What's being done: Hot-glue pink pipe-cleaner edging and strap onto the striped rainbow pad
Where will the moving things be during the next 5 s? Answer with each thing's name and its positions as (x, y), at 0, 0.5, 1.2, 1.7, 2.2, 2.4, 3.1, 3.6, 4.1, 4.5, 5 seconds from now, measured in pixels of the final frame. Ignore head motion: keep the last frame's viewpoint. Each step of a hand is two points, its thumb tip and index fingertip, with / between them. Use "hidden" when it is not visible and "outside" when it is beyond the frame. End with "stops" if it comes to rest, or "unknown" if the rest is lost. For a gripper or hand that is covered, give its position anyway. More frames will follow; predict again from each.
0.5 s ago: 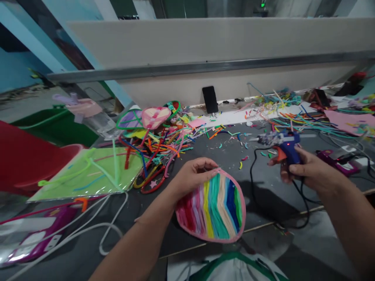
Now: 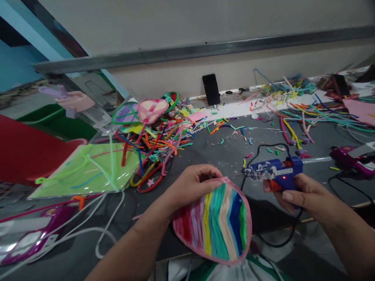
striped rainbow pad with pink edging: (214, 221) (217, 224) (217, 224) (217, 223) (217, 222) (217, 223) (219, 227) stops
blue hot glue gun: (281, 170) (280, 180) (278, 180) (275, 174) (291, 160) (298, 154) (264, 175) (251, 182) stops
left hand: (224, 184)/(223, 183) (228, 189)/(228, 188) (228, 189)/(229, 187) (228, 188)/(226, 184) (227, 187)/(223, 184) (227, 188)/(223, 185) (227, 193)/(223, 191) (229, 194)/(224, 191) stops
right hand: (285, 193)/(270, 186) (287, 193)/(284, 205) (283, 193)/(277, 202) (282, 186)/(270, 185) unknown

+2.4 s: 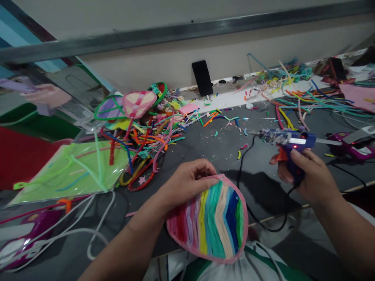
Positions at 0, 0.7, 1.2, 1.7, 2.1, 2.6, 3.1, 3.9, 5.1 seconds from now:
blue hot glue gun: (294, 143) (259, 167) (247, 174) (247, 174) (247, 173) (247, 173) (247, 173) (250, 173) (247, 168)
left hand: (220, 181)/(215, 179) (220, 187)/(216, 185) (222, 188)/(217, 185) (222, 187)/(218, 185) (222, 187)/(218, 185) (223, 187)/(218, 186) (223, 187)/(218, 187) (222, 187)/(218, 186) (221, 184)/(224, 184)
right hand: (289, 153)/(280, 157) (261, 178)/(262, 182) (248, 183)/(252, 188) (247, 185)/(252, 189) (247, 185)/(251, 186) (247, 186)/(252, 187) (248, 185)/(252, 186) (252, 186)/(255, 187) (240, 197)/(239, 181)

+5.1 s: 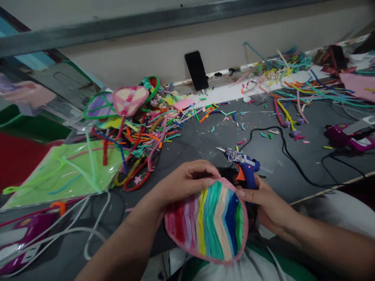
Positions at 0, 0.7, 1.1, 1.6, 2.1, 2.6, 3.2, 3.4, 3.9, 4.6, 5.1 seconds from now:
blue hot glue gun: (245, 164) (255, 165) (252, 165) (247, 167) stops
right hand: (238, 194)/(237, 178) (258, 163)/(254, 179) (257, 164)/(260, 180) (251, 165)/(256, 180) (250, 166)/(254, 180) stops

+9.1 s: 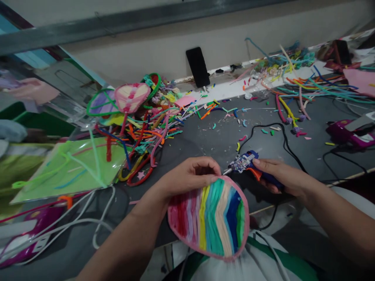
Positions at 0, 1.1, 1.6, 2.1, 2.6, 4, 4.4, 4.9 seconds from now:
striped rainbow pad with pink edging: (210, 217) (208, 218) (208, 220) (216, 214) (219, 215) (241, 188) (240, 179) (232, 185)
blue hot glue gun: (247, 162) (240, 148) (239, 149) (251, 149) (251, 151) (276, 137) (283, 137) (283, 142)
left hand: (220, 179)/(220, 179) (222, 176)/(222, 176) (222, 178)/(221, 174) (214, 174)/(217, 174) (220, 178)/(219, 177) (205, 168)/(196, 179) (214, 156)/(208, 163) (215, 157)/(219, 146)
right hand: (252, 160)/(257, 176) (224, 178)/(235, 157) (223, 175)/(234, 161) (234, 174)/(245, 160) (238, 174)/(245, 160) (260, 157)/(267, 146) (264, 153)/(273, 143) (262, 158)/(271, 150)

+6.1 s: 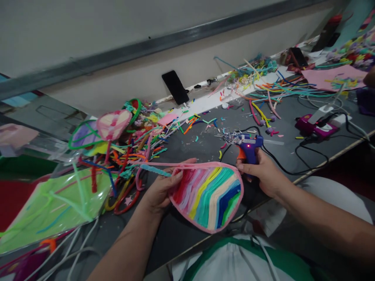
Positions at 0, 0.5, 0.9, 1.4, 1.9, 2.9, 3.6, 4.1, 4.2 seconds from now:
blue hot glue gun: (247, 145) (248, 146) (251, 150) (248, 153) (248, 154) (247, 154) (252, 150) stops
right hand: (237, 166)/(242, 155) (236, 167)/(243, 157) (241, 167)/(244, 159) (241, 167)/(241, 159) (241, 168)/(241, 161) (237, 169)/(239, 161) (242, 166)/(245, 159) (240, 167)/(243, 162) (238, 169)/(241, 163)

